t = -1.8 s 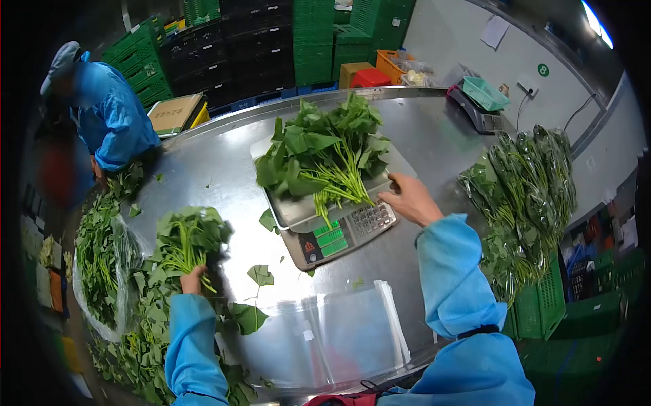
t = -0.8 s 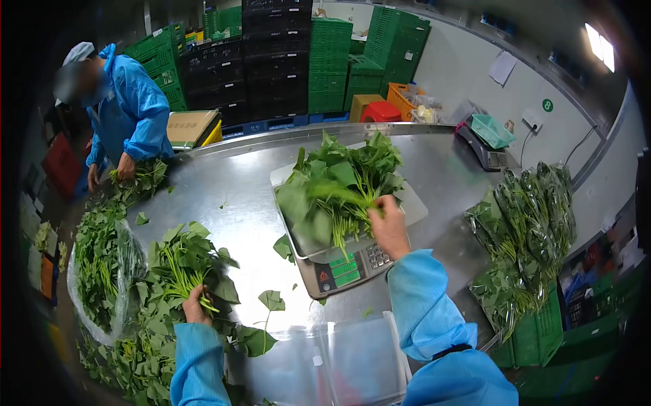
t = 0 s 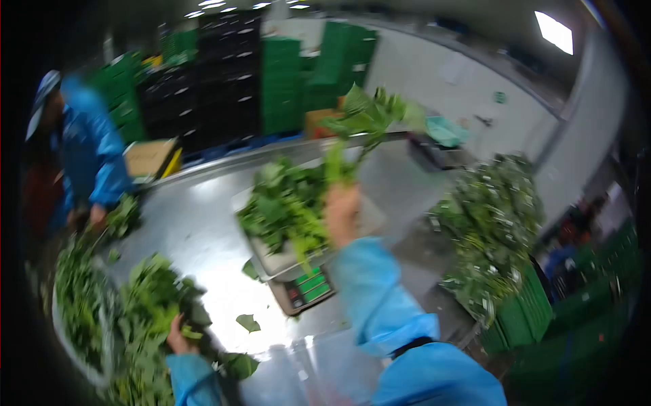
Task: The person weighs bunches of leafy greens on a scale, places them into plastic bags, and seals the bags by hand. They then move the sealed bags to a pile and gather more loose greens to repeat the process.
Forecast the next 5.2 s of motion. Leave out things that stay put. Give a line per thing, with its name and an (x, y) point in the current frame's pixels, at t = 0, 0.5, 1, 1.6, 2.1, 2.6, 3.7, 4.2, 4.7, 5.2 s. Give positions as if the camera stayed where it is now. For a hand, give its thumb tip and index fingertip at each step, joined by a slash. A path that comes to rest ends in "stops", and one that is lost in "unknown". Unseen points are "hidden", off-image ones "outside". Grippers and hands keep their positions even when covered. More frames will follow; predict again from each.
handful of leafy greens: (163, 299) (204, 293) (175, 309) (174, 315) (185, 302) stops
small bunch of leafy stems: hidden hidden hidden hidden hidden hidden hidden hidden (284, 221) (219, 199)
left hand: (178, 317)/(182, 313) (235, 328)/(243, 327) (183, 339)/(175, 328) (171, 356)/(157, 355) (262, 259)/(247, 255) (232, 277)/(223, 276) (256, 265)/(252, 265) (253, 270)/(247, 271) (300, 245)/(294, 245) (303, 227)/(303, 222)
right hand: (334, 185)/(332, 186) (195, 325)/(198, 311) (350, 396)/(347, 387) (422, 327)/(417, 324) (404, 205)/(400, 206) (401, 203)/(398, 204) (390, 210)/(389, 214) (390, 198)/(388, 199) (324, 231)/(328, 228) (313, 240)/(307, 236)

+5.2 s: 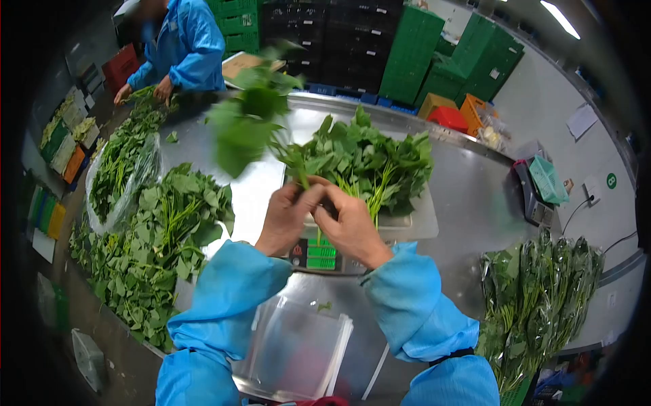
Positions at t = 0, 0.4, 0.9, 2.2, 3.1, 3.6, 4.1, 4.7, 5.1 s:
large bunch of leafy greens: (371, 165) (371, 165) (371, 165) (372, 390) outside outside outside (444, 381) (411, 392)
translucent white wrapping sheet: (407, 211) (407, 211) (407, 211) (347, 386) (343, 390) (332, 395) outside (435, 374) (399, 388)
clear plastic bag: hidden hidden hidden hidden hidden hidden (303, 363) (303, 363) (327, 366)
small bunch of leafy stems: (259, 122) (222, 127) (182, 197) (184, 214) stops
left hand: (317, 189)/(325, 184) (209, 189)/(211, 191) (178, 225)/(169, 219) (322, 377)/(317, 374) outside/(336, 402) outside (349, 402)/(341, 391) (311, 372)/(303, 360) (314, 369)/(311, 367)
right hand: (317, 208)/(318, 201) (382, 202)/(381, 204) (443, 216)/(447, 213) outside (358, 393)/(350, 360) (359, 393)/(353, 372) (365, 402)/(361, 384) (458, 372)/(447, 352) (416, 381)/(400, 366)

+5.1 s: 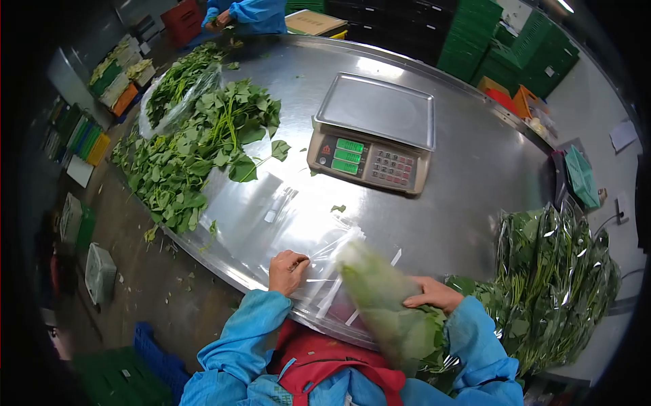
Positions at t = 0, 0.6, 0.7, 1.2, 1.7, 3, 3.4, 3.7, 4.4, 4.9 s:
large bunch of leafy greens: (395, 310) (338, 282) (335, 282) (430, 270) (401, 294) (364, 292) (372, 285) (373, 287) (452, 257) (461, 234)
translucent white wrapping sheet: (384, 304) (353, 275) (352, 277) (446, 274) (395, 287) (357, 285) (358, 277) (355, 268) (404, 247) (445, 219)
clear plastic bag: (320, 259) (291, 249) (296, 248) (405, 208) (398, 244) (385, 273) (384, 276) (390, 278) (446, 281) (431, 265)
white adhesive backing strip: hidden hidden hidden hidden hidden hidden hidden hidden (490, 304) (467, 300)
left hand: (307, 265)/(306, 262) (295, 264)/(294, 261) (309, 270)/(309, 263) (283, 277)/(268, 251) (391, 265)/(394, 262) (341, 314)/(334, 280) (316, 298)/(320, 298) (321, 298)/(320, 303) (415, 222)/(410, 242) (418, 217)/(417, 238)
right hand: (404, 300)/(393, 283) (337, 266)/(344, 225) (330, 266)/(332, 237) (457, 261)/(450, 218) (418, 271)/(427, 261) (379, 322)/(389, 308) (379, 335)/(379, 327) (383, 326)/(380, 332) (540, 250)/(531, 249) (465, 270)/(468, 258)

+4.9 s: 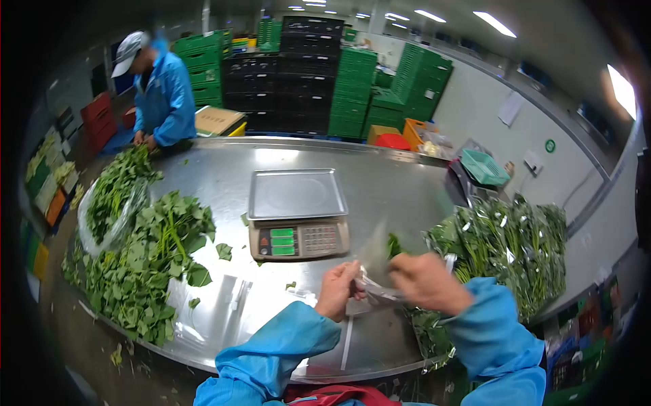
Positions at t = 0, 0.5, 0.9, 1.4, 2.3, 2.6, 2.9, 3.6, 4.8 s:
large bunch of leafy greens: (387, 259) (353, 257) (361, 268) (379, 259) (361, 332) (362, 336) (364, 336) (362, 340) (361, 343)
translucent white wrapping sheet: (376, 259) (447, 143) (308, 110) (294, 175) stops
clear plastic bag: (376, 284) (372, 281) (363, 278) (382, 268) (362, 342) (363, 346) (364, 346) (363, 350) (361, 354)
white adhesive backing strip: (414, 294) (392, 298) (372, 301) (370, 350) (366, 401) (369, 402) (369, 404) (381, 405) hidden
left hand: (355, 261)/(360, 274) (333, 257)/(338, 270) (323, 266)/(326, 279) (348, 247)/(351, 262) (335, 393)/(335, 396) (328, 397)/(327, 401) (330, 397)/(329, 402) (327, 398)/(326, 403) (311, 396)/(307, 387)
right hand: (397, 274)/(396, 268) (507, 65)/(491, 64) (341, 138)/(336, 134) (431, 235)/(432, 239) (406, 383)/(407, 380) (411, 384)/(412, 383) (416, 389)/(417, 389) outside/(333, 405) outside

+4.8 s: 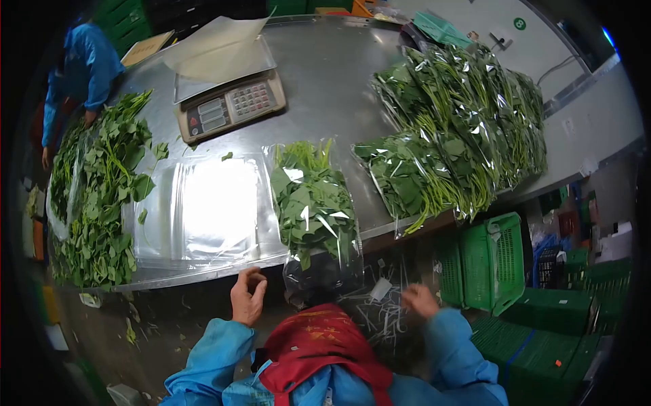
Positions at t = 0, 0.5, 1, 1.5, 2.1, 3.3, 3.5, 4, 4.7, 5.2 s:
large bunch of leafy greens: (310, 203) (308, 203) (310, 202) (309, 201) (313, 205) (305, 217) (305, 220) (304, 220) (304, 220) (313, 184)
clear plastic bag: (313, 218) (310, 216) (311, 213) (311, 215) (316, 216) (305, 217) (305, 220) (304, 221) (304, 221) (312, 184)
white adhesive backing strip: hidden (367, 250) (369, 279) hidden hidden hidden hidden hidden hidden hidden
left hand: (267, 285)/(259, 273) (277, 276)/(280, 270) (281, 277)/(283, 267) (272, 299)/(261, 285) (275, 267)/(273, 263) (260, 265)/(260, 267) (258, 264)/(255, 266) (258, 257)/(257, 261) (268, 263)/(273, 247) (249, 180)/(269, 166)
right hand: (402, 294)/(403, 299) (380, 236)/(374, 240) (391, 296)/(386, 274) (384, 245)/(377, 254) (380, 228)/(377, 223) (378, 238)/(377, 238) (366, 239)/(364, 242) (358, 233)/(356, 244) (359, 251)/(342, 229) (353, 129)/(353, 151)

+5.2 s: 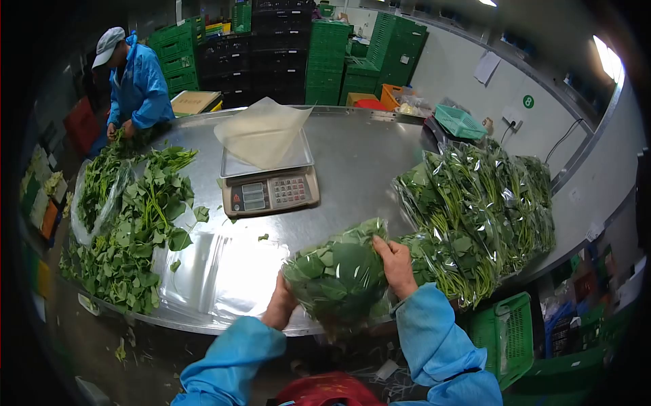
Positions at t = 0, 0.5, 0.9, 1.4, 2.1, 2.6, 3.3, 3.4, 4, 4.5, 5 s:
large bunch of leafy greens: (338, 276) (339, 317) (371, 308) (435, 270) (395, 275) (451, 197) (545, 162) (532, 171) (527, 176) (510, 183) (518, 182)
clear plastic bag: (338, 276) (339, 317) (371, 308) (436, 270) (395, 274) (455, 196) (547, 162) (533, 171) (529, 176) (511, 183) (519, 181)
left hand: (291, 269)/(306, 259) (302, 303)/(321, 302) (341, 291)/(353, 289) (419, 246)/(422, 249) (373, 261)/(387, 259) (444, 170)/(449, 172) (552, 144)/(552, 150) (539, 150)/(536, 154) (545, 172)/(547, 163) (531, 173)/(528, 166) (531, 173)/(530, 165)
right hand: (375, 239)/(373, 255) (380, 313)/(363, 305) (406, 316)/(397, 306) (468, 264)/(459, 262) (418, 273)/(420, 267) (503, 209)/(501, 199) (566, 168)/(563, 166) (554, 171)/(552, 171) (545, 160)/(547, 155) (524, 163)/(522, 162) (535, 160)/(533, 156)

